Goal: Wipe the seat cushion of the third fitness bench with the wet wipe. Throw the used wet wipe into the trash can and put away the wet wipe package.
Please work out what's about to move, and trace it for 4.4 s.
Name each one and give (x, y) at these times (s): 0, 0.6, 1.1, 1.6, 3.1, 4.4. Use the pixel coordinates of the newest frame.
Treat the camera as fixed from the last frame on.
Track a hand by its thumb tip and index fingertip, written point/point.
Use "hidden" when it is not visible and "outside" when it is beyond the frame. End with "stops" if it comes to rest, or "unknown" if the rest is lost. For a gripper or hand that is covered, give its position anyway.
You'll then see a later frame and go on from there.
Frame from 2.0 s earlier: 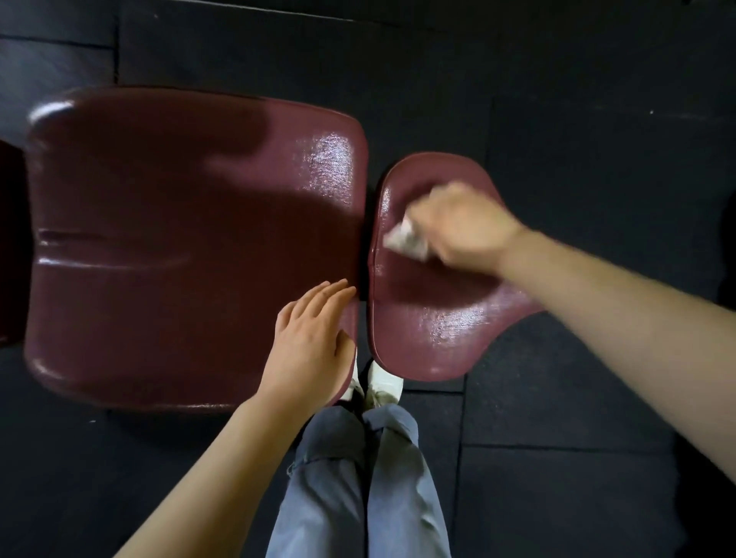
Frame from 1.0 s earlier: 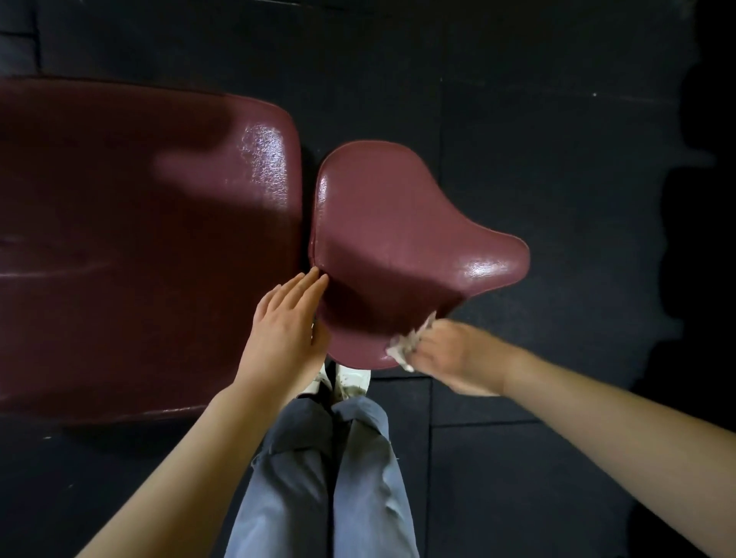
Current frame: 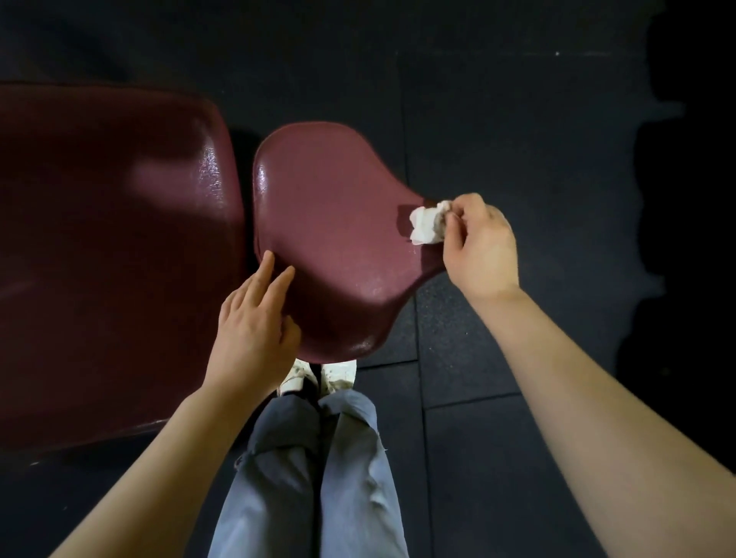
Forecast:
crumpled white wet wipe: (429, 223) (468, 207) (386, 299) (323, 357) hidden outside
left hand: (283, 322)/(286, 270) (284, 319)/(287, 268) (270, 320)/(278, 276) (187, 480)/(201, 388) outside outside
right hand: (456, 217)/(454, 216) (495, 205)/(493, 210) (412, 302)/(411, 311) (393, 374)/(379, 364) unknown

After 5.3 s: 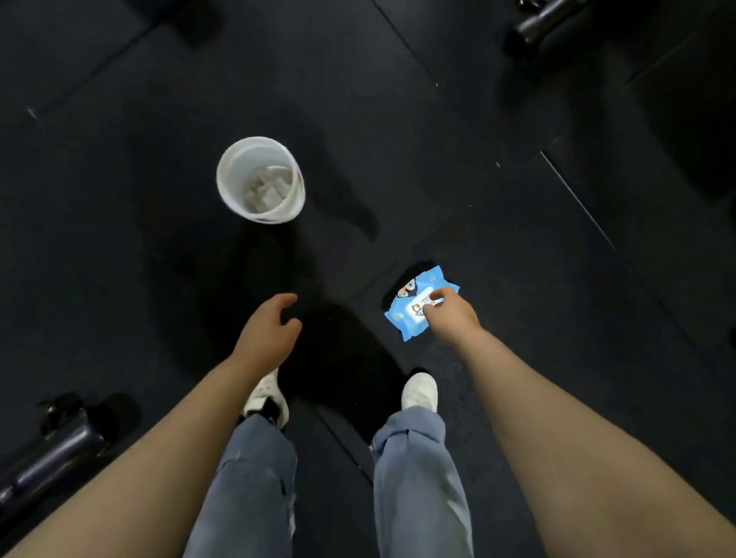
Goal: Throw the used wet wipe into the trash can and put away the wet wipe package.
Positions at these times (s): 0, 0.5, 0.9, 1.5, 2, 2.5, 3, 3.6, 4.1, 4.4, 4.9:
blue penguin wet wipe package: (420, 303) (424, 303) (428, 297) (359, 247) (402, 282) (661, 441) outside outside outside outside outside
white plastic trash bucket: (261, 181) (261, 181) (261, 181) (262, 179) (286, 188) (546, 153) outside outside outside outside outside
left hand: (295, 321)/(292, 293) (313, 266)/(316, 247) (305, 257)/(310, 236) (272, 217)/(269, 220) (266, 224)/(266, 220) (444, 202)/(515, 202) outside unknown
right hand: (433, 305)/(432, 295) (405, 299)/(438, 298) (405, 294)/(436, 297) (341, 249)/(369, 247) (385, 282)/(425, 282) outside unknown

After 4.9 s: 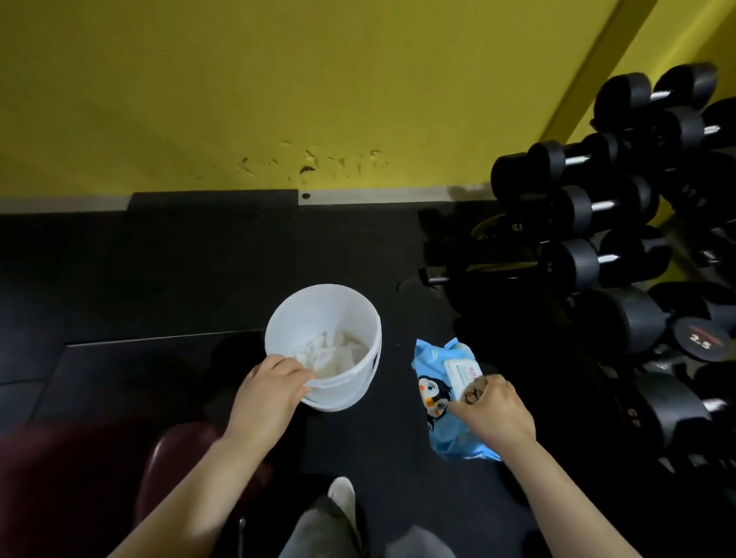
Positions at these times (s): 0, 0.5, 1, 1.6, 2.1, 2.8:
blue penguin wet wipe package: (453, 397) (426, 225) (402, 150) (373, 108) (367, 110) (352, 167)
white plastic trash bucket: (324, 345) (335, 199) (329, 127) (320, 81) (321, 94) (316, 156)
left hand: (303, 403)/(309, 390) (323, 232)/(329, 223) (326, 150)/(325, 148) (320, 92)/(318, 101) (319, 110)/(320, 108) (320, 171)/(321, 168)
right hand: (448, 401)/(482, 386) (425, 226)/(446, 216) (400, 151)/(415, 144) (373, 108)/(385, 105) (367, 110)/(374, 107) (354, 168)/(356, 162)

